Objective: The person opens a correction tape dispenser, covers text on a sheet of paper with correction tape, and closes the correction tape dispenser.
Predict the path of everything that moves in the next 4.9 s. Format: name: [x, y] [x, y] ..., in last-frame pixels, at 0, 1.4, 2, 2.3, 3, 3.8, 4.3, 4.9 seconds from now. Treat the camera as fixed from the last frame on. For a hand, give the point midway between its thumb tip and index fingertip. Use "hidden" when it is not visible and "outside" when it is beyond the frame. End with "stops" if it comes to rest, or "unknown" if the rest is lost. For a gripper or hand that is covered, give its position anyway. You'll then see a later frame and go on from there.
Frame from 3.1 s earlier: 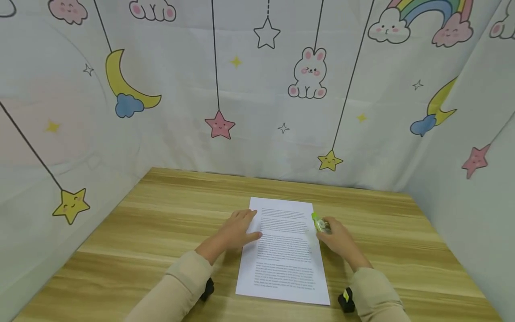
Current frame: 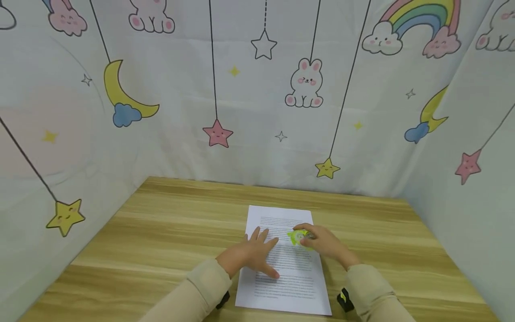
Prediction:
green correction tape dispenser: [299, 237] [271, 216] [268, 216] [267, 216] [267, 216] [271, 216] [276, 216] [281, 217]
left hand: [274, 255] [252, 254] [254, 254] unknown
right hand: [291, 232] [265, 213] [262, 213] [261, 213] [262, 212] [266, 212] [271, 212] [277, 213]

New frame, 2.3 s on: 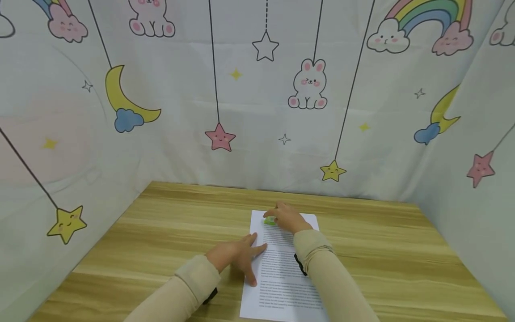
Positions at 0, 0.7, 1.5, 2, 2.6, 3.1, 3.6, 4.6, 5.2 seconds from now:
green correction tape dispenser: [271, 221] [271, 221] [275, 220] [280, 221] [286, 221] [289, 221] [294, 216] [304, 221] [302, 223]
right hand: [265, 217] [266, 217] [270, 216] [275, 217] [281, 218] [283, 218] [288, 212] [298, 218] [296, 219]

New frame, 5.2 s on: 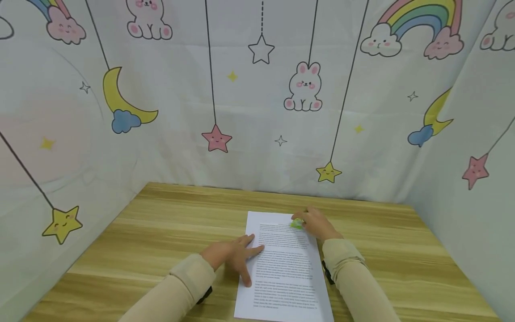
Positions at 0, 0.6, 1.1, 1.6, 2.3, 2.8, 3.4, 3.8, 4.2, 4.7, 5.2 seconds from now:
green correction tape dispenser: [298, 224] [298, 224] [302, 225] [306, 225] [310, 225] [318, 225] [307, 225] [292, 225] [287, 225] stops
right hand: [292, 220] [292, 221] [296, 221] [300, 221] [305, 221] [312, 221] [300, 221] [286, 222] [281, 222] stops

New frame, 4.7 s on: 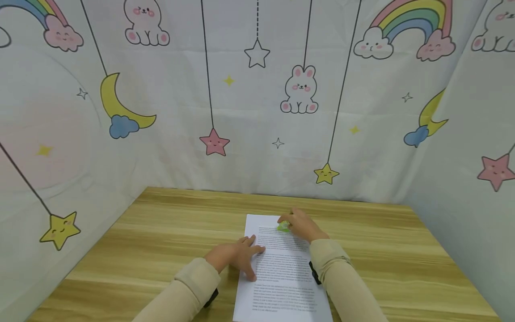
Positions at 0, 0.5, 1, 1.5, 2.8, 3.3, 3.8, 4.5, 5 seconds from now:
green correction tape dispenser: [283, 226] [284, 227] [287, 227] [291, 227] [303, 228] [308, 228] [314, 228] [307, 223] [288, 223]
right hand: [279, 224] [279, 223] [282, 224] [286, 224] [298, 225] [305, 226] [309, 224] [302, 220] [283, 220]

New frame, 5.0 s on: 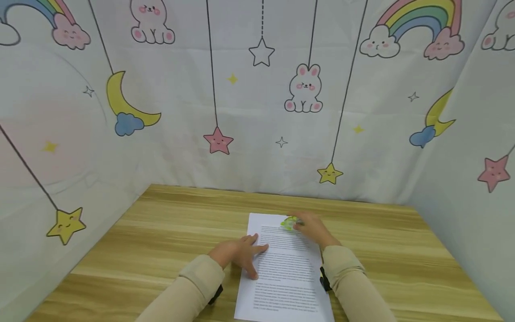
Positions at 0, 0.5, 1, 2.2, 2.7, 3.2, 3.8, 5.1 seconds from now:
green correction tape dispenser: [291, 223] [273, 225] [269, 227] [271, 227] [273, 227] [278, 228] [283, 228] [289, 229]
right hand: [286, 219] [267, 222] [263, 223] [266, 225] [269, 225] [273, 225] [278, 225] [283, 226]

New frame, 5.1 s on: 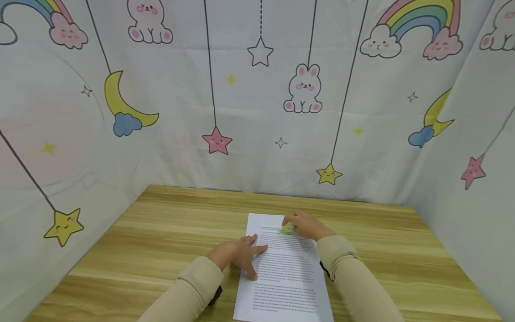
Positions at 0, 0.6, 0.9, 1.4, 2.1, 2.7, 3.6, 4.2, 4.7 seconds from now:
green correction tape dispenser: [288, 229] [290, 229] [296, 225] [305, 226] [301, 230] [301, 231] [302, 232] [307, 231] [314, 232]
right hand: [283, 226] [285, 226] [290, 220] [299, 223] [295, 228] [296, 228] [298, 228] [304, 228] [309, 228]

